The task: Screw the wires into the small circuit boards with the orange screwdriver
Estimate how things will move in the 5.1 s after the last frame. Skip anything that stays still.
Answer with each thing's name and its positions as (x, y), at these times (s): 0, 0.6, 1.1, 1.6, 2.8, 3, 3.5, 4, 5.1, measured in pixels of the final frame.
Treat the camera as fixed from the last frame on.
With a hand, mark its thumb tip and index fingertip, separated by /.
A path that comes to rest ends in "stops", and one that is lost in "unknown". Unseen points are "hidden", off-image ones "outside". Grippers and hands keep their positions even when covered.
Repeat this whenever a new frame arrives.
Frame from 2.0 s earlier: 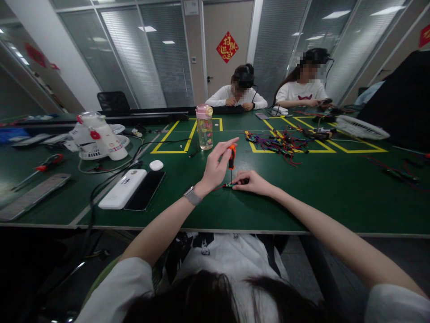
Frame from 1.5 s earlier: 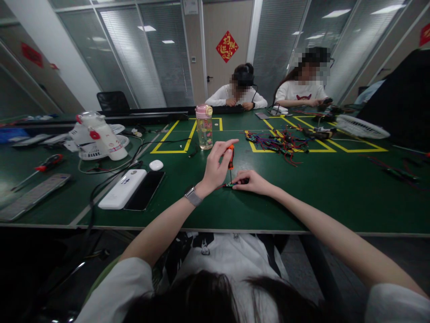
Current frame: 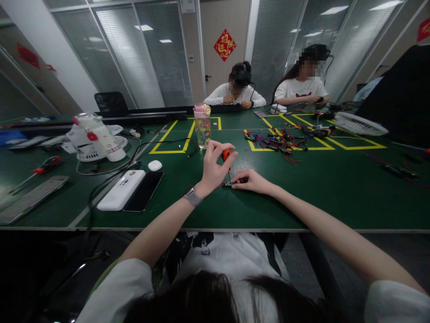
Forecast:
left hand: (235, 152)/(235, 149) (237, 154)/(236, 149) (235, 154)/(237, 144) (237, 155)/(235, 146) (229, 152)/(237, 139) (232, 153)/(237, 142) stops

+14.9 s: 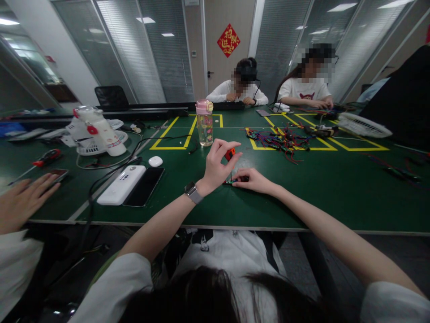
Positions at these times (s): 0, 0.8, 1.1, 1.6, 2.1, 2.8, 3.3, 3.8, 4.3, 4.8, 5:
left hand: (240, 153)/(240, 145) (232, 150)/(241, 139) (236, 151)/(238, 141) (231, 150)/(238, 137) (232, 151)/(240, 141) (231, 149)/(239, 138) (237, 151)/(238, 143) (238, 152)/(237, 142) (232, 149)/(238, 137) (231, 148)/(238, 136) (237, 150)/(237, 142)

